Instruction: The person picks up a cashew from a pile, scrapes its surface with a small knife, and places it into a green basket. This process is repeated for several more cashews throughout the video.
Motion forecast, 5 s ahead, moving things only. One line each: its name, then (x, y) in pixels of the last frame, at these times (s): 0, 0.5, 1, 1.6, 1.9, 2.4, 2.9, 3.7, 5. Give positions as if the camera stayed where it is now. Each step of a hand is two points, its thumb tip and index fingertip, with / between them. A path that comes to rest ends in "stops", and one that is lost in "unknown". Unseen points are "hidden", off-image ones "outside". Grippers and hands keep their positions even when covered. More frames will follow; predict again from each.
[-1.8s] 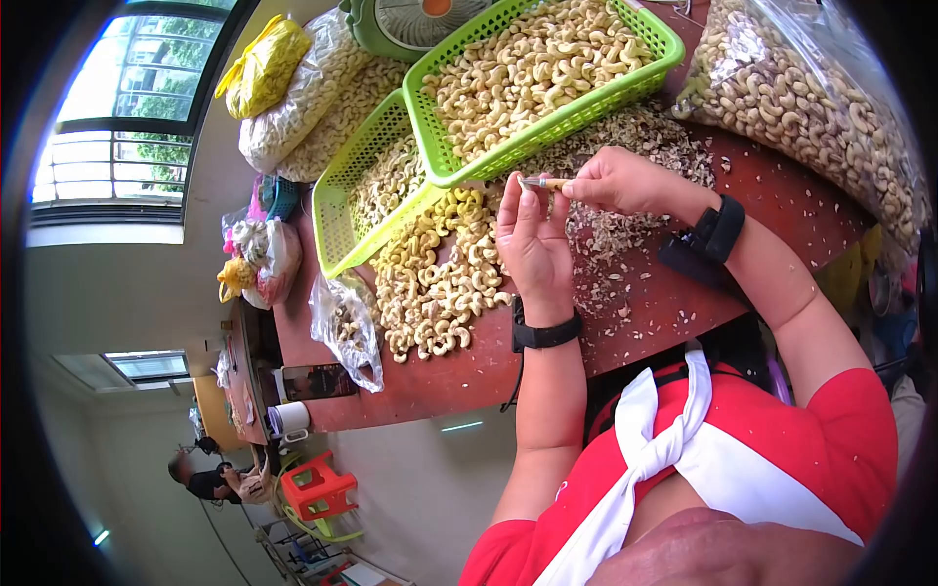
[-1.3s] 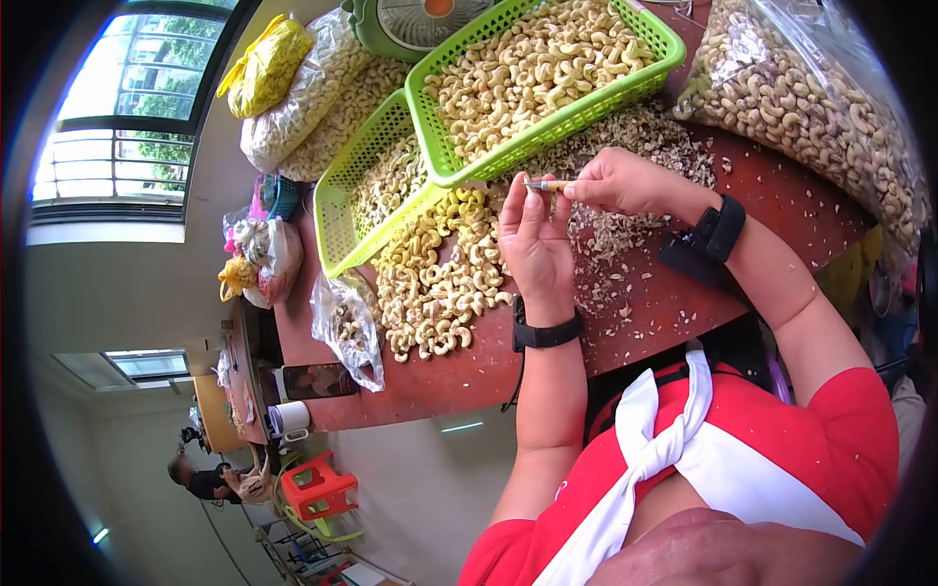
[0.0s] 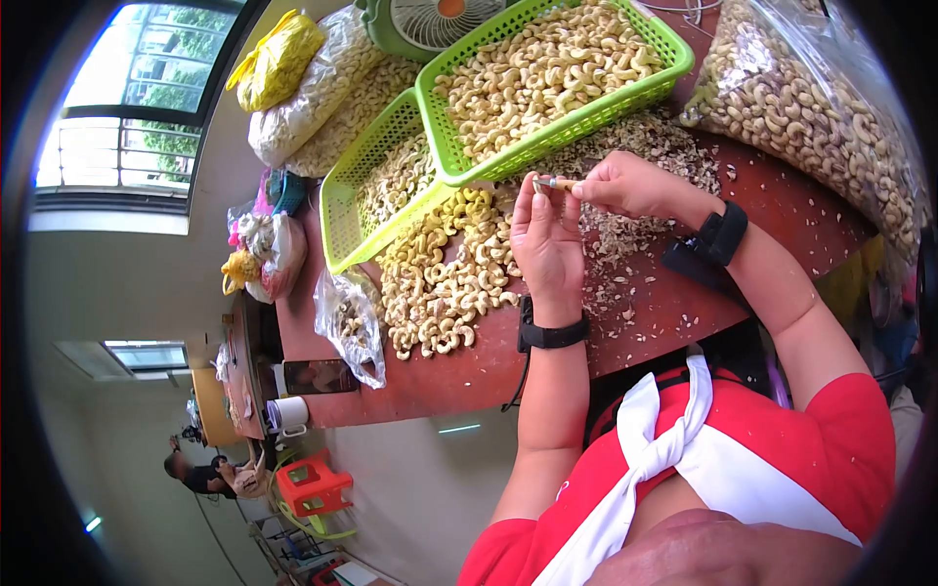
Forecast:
small wooden-handled knife: (564, 183) (575, 172) (577, 159) (586, 148) (585, 150) (582, 155) (580, 156) (583, 156) hidden
left hand: (541, 198)/(533, 177) (522, 200)/(523, 184) (522, 197)/(526, 185) (538, 193)/(532, 180) (533, 194)/(531, 181) stops
right hand: (578, 190)/(601, 213) (582, 172)/(610, 187) (588, 160)/(605, 173) (595, 151)/(592, 161) (595, 154)/(602, 165) (593, 160)/(611, 171) stops

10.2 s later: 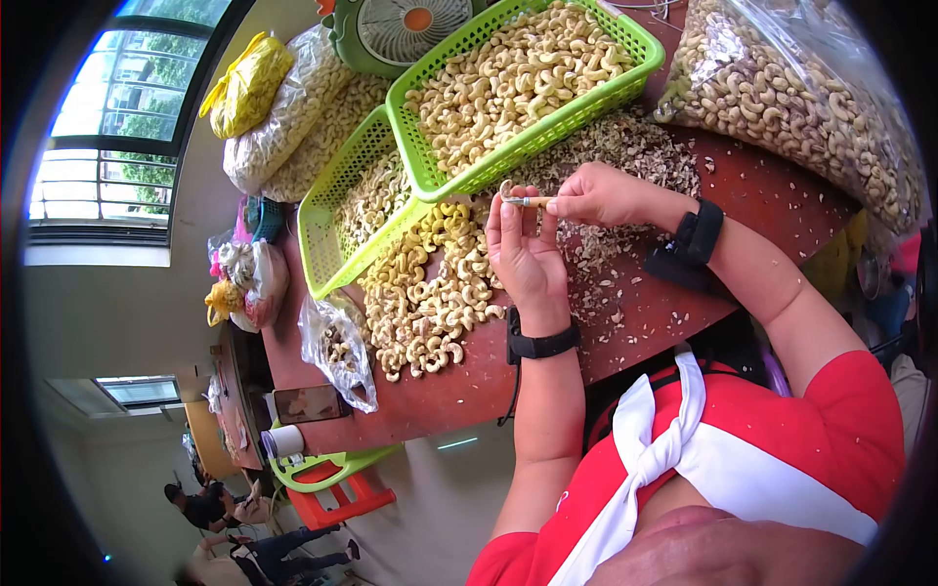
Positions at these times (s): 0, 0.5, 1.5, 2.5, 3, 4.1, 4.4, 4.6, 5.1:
small wooden-handled knife: (538, 201) (541, 200) (540, 200) (539, 202) (540, 198) (538, 203) (542, 197) (545, 180) (552, 155)
cashew nut: (507, 189) (513, 198) (515, 197) (509, 197) (518, 209) (511, 201) (513, 207) (510, 206) (424, 179)
left hand: (507, 209)/(504, 192) (510, 214)/(507, 201) (515, 214)/(507, 202) (513, 213)/(509, 202) (517, 217)/(512, 208) (513, 212)/(503, 203) (513, 218)/(505, 205) (504, 216)/(503, 203) (435, 198)/(418, 184)
right hand: (549, 208)/(573, 227) (552, 208)/(566, 226) (552, 208)/(572, 226) (549, 209)/(562, 229) (551, 206)/(565, 225) (550, 210)/(569, 229) (549, 204)/(576, 222) (551, 185)/(585, 206) (558, 162)/(589, 182)

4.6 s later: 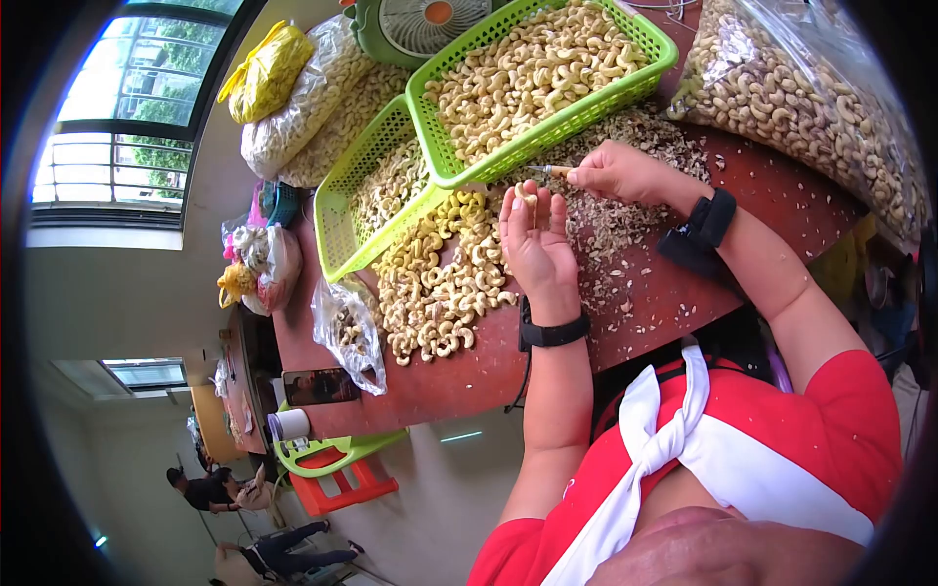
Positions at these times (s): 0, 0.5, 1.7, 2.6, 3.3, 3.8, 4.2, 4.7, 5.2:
small wooden-handled knife: (560, 170) (568, 146) (580, 150) stops
cashew nut: (526, 193) (447, 161) hidden hidden hidden hidden hidden hidden hidden
left hand: (520, 203)/(519, 191) (457, 179)/(440, 166) (526, 222)/(518, 215) (505, 215)/(502, 208) (502, 216)/(502, 203) stops
right hand: (566, 175)/(598, 196) (573, 153)/(602, 174) (588, 153)/(613, 161) stops

